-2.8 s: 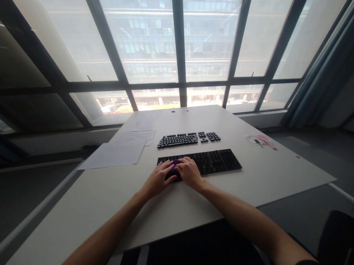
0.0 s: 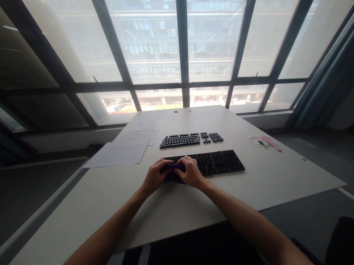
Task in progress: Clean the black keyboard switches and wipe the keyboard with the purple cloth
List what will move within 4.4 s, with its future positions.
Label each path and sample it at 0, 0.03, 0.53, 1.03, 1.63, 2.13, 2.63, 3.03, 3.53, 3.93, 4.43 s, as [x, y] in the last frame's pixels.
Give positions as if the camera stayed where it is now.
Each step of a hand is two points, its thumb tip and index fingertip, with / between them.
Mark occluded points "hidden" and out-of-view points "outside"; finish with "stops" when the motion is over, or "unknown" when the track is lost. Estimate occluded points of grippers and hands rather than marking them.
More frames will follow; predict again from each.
purple cloth: [174, 173] [173, 173] [211, 174] [268, 143] [277, 158] [278, 163] stops
black keyboard: [204, 163] [204, 163] [204, 163] [204, 163] [204, 163] [204, 163] [203, 165] [197, 163] [195, 156] stops
left hand: [171, 169]/[173, 163] [171, 169]/[173, 163] [213, 160]/[212, 161] [277, 154]/[277, 152] [279, 169]/[280, 171] [225, 148]/[228, 149] [157, 165]/[158, 163] [157, 164]/[160, 164] [154, 163]/[157, 162] stops
right hand: [176, 170]/[178, 166] [177, 169]/[178, 166] [225, 166]/[223, 164] unknown

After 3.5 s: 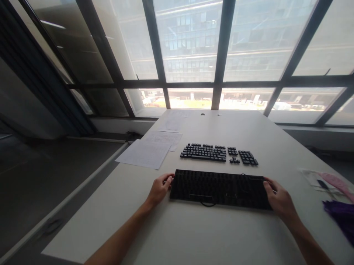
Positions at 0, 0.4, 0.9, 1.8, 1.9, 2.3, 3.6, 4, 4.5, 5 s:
small black keycap: [182, 156] [182, 156] [182, 156] [180, 156] [181, 156] [177, 160] [174, 195] stops
small black keycap: [185, 156] [185, 156] [185, 156] [185, 156] [185, 156] [185, 158] [180, 195] stops
left hand: [173, 177]/[176, 175] [173, 175]/[176, 175] [172, 176]/[176, 175] [181, 157]/[183, 156] [181, 157]/[183, 157] [177, 161]/[178, 160] [173, 193]/[175, 193] [173, 195]/[175, 195] [173, 196]/[174, 198] [174, 196]/[175, 198]
right hand: [266, 182]/[264, 179] [266, 180]/[264, 179] [266, 183]/[265, 180] [186, 157]/[185, 157] [186, 156]/[185, 158] [184, 159]/[184, 160] [178, 194]/[178, 195] [178, 195]/[177, 197] [179, 195]/[179, 202] [178, 194]/[180, 201]

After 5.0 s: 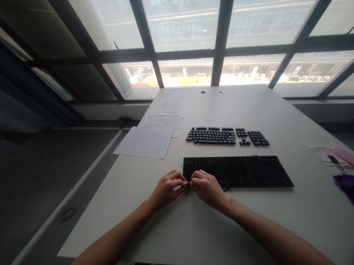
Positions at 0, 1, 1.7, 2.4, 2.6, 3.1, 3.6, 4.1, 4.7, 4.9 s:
small black keycap: [195, 141] [195, 141] [195, 142] [196, 144] [196, 148] [198, 181] [197, 182] [197, 182] hidden hidden
black spacebar keycap: [207, 142] [207, 142] [206, 142] [207, 145] [207, 144] [218, 168] [221, 171] [211, 183] stops
left hand: [186, 186]/[187, 187] [183, 184]/[188, 184] [194, 143]/[194, 141] [196, 146]/[197, 144] [196, 149]/[197, 148] [198, 182]/[200, 183] [198, 183]/[199, 187] [197, 184]/[198, 187] [204, 182]/[206, 182] [204, 180]/[206, 181]
right hand: [190, 183]/[193, 190] [193, 182]/[192, 187] [210, 144]/[209, 143] [208, 144]/[208, 146] [209, 146]/[208, 145] [221, 171]/[219, 171] [223, 174]/[221, 173] [218, 183]/[215, 186] [221, 180]/[216, 181] [222, 180]/[219, 179]

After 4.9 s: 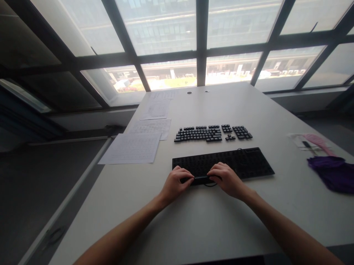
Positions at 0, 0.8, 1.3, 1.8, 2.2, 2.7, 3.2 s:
left hand: [193, 179]/[195, 179] [192, 182]/[197, 181] [193, 184]/[197, 181] [191, 183]/[195, 180] [190, 183]/[193, 184] [190, 181]/[190, 186] [193, 183]/[196, 181]
right hand: [210, 177]/[207, 177] [210, 179]/[210, 182] [212, 182]/[207, 180] [217, 179]/[211, 177] [218, 180]/[219, 185] [218, 179]/[221, 186] [217, 181]/[215, 183]

